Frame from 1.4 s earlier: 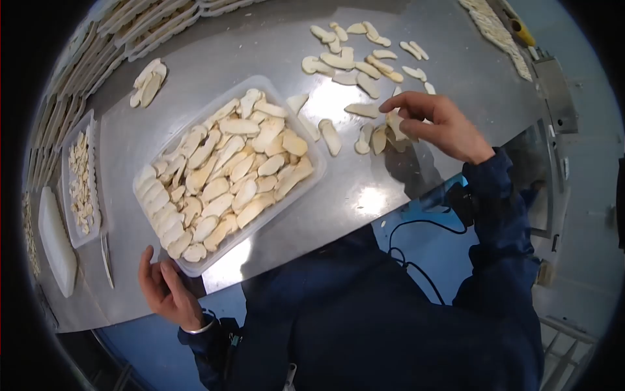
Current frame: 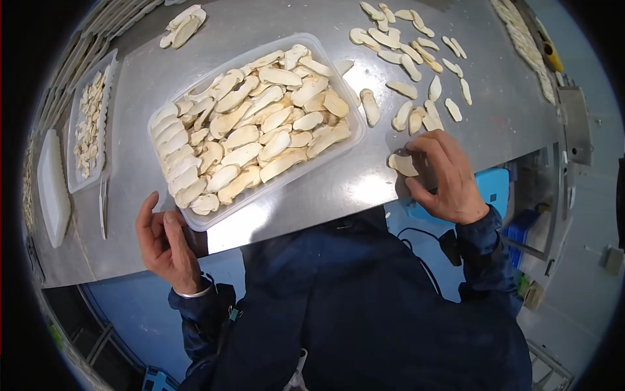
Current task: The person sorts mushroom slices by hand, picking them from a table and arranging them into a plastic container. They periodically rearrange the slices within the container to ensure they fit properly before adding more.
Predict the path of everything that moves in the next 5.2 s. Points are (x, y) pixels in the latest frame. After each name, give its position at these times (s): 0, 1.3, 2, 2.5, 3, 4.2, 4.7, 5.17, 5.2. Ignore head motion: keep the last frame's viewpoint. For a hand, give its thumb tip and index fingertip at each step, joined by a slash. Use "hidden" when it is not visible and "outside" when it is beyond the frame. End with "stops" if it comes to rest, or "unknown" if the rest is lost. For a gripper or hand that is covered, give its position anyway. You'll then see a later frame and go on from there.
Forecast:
wide cream mushroom slice: (402, 165) (193, 205) (197, 197) stops
oval white mushroom slice: (453, 109) (453, 109) (453, 109) (453, 96) (206, 217) (206, 207) stops
left hand: (167, 214)/(153, 193) (171, 214)/(152, 196) (166, 214)/(151, 194) (167, 211)/(153, 192) (172, 213)/(155, 196) (163, 202)/(151, 178) (155, 199)/(151, 175) (152, 208)/(142, 187) (152, 208)/(142, 187)
right hand: (421, 177)/(422, 156) (216, 209)/(194, 194) (471, 115)/(477, 109) (455, 111)/(467, 104) (226, 217)/(214, 205) (439, 99)/(441, 91) (404, 89)/(400, 79) (417, 68)/(416, 66) (416, 67)/(415, 65)

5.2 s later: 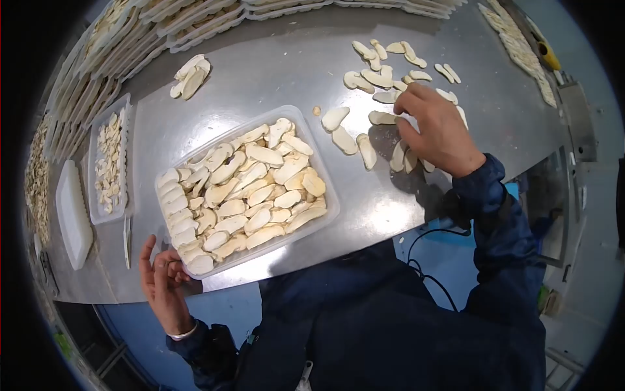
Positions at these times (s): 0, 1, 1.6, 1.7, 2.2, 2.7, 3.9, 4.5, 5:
pale oblong mushroom slice: (344, 140) (368, 133) (464, 142) (458, 138) stops
slim white mushroom slice: (462, 117) (462, 117) (462, 117) (462, 117) (477, 145) (477, 148) (191, 161) (192, 156) (193, 156)
thick oblong mushroom slice: (366, 151) (369, 155) (370, 168) stops
left hand: (160, 257)/(153, 236) (161, 254)/(154, 231) (163, 249)/(158, 224) (162, 250)/(156, 226) (162, 253)/(156, 229) (162, 254)/(156, 229) (161, 267)/(144, 248) stops
right hand: (407, 116)/(406, 112) (386, 142)/(386, 133) (488, 145)/(481, 132) (503, 139)/(491, 119) (489, 158)/(492, 146) (487, 160)/(493, 150) (197, 164)/(184, 151) (196, 160)/(189, 145) (234, 75)/(223, 57)

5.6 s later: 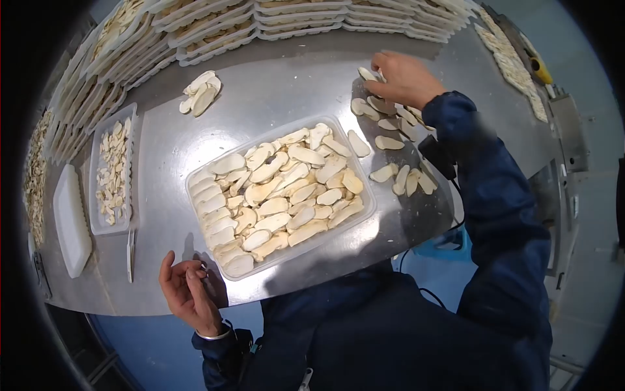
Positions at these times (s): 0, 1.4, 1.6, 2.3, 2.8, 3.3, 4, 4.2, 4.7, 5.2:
broad beige mushroom slice: hidden (387, 106) (268, 150) (223, 169) stops
right hand: (374, 82)/(381, 69) (380, 107)/(382, 96) (286, 157)/(286, 144) (240, 177)/(231, 165) (426, 58)/(426, 55) (402, 84)/(398, 69) (423, 135)/(429, 130) (415, 137)/(423, 130) (406, 135)/(391, 122) (408, 133)/(409, 125)

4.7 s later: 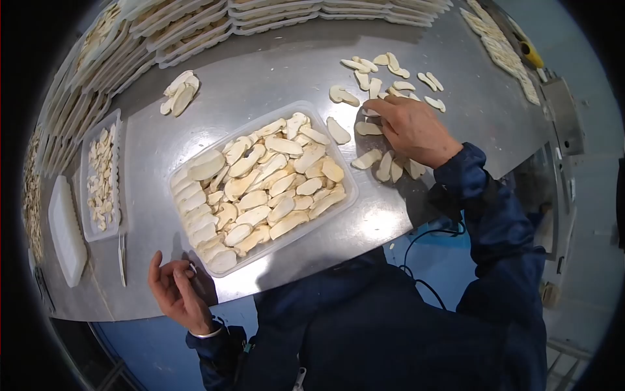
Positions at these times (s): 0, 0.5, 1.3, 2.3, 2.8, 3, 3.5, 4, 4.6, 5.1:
long greyish mushroom slice: (371, 111) (373, 112) (214, 177) stops
brown-edged oblong mushroom slice: (368, 128) (368, 128) (368, 128) (368, 128) (368, 128) (367, 126) (229, 180) (210, 186) stops
right hand: (387, 119)/(371, 107) (390, 118)/(391, 109) (229, 179)/(226, 164) (246, 134)/(243, 115) (384, 133)/(385, 122) (382, 130)/(386, 122) (247, 182)/(239, 168) (222, 190)/(215, 175) (324, 93)/(317, 77) (373, 93)/(367, 84)

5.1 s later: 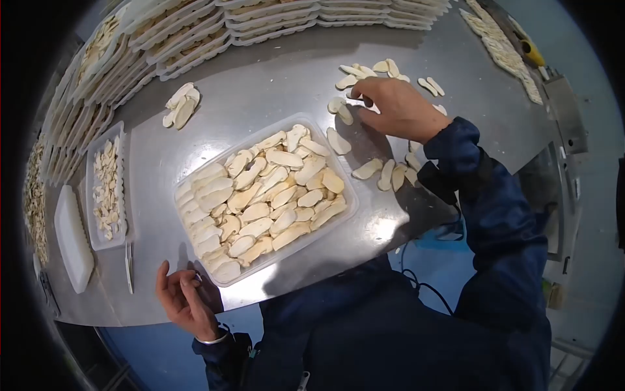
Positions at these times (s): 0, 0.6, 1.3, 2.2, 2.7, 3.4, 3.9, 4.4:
curved cream mushroom slice: hidden (416, 165) (422, 153) (219, 207) stops
short cream mushroom slice: hidden (412, 177) (412, 177) hidden hidden (414, 173) (404, 141) (406, 152)
right hand: (372, 102)/(366, 93) (436, 178)/(442, 170) (430, 163)/(436, 154) (232, 211)/(222, 202) (238, 201)/(220, 186) (417, 177)/(423, 168) (407, 152)/(413, 140) (427, 136)/(429, 126)

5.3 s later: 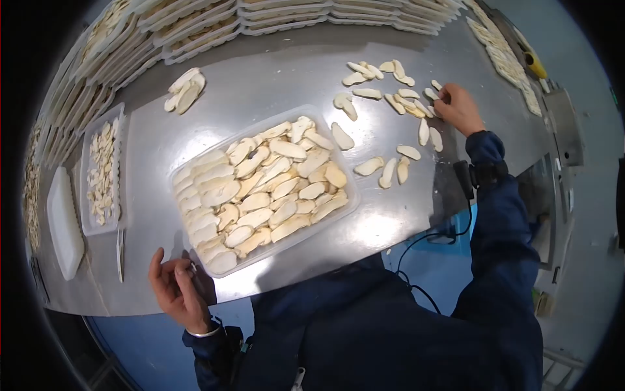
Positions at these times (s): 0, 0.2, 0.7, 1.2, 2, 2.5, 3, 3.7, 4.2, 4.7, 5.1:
small curved white mushroom slice: (435, 109) (408, 90) (222, 205) stops
narrow cream mushroom slice: (360, 69) (360, 69) (360, 69) (360, 69) (360, 69) (360, 69) (373, 85) (392, 112) (391, 124) (392, 120) (391, 118)
right hand: (438, 103)/(442, 99) (416, 102)/(424, 94) (240, 210)/(231, 195) (236, 209)/(227, 198) (411, 79)/(412, 71) (405, 100)/(402, 95) (357, 65)/(364, 59) (401, 115)/(399, 107) (400, 132)/(405, 125) stops

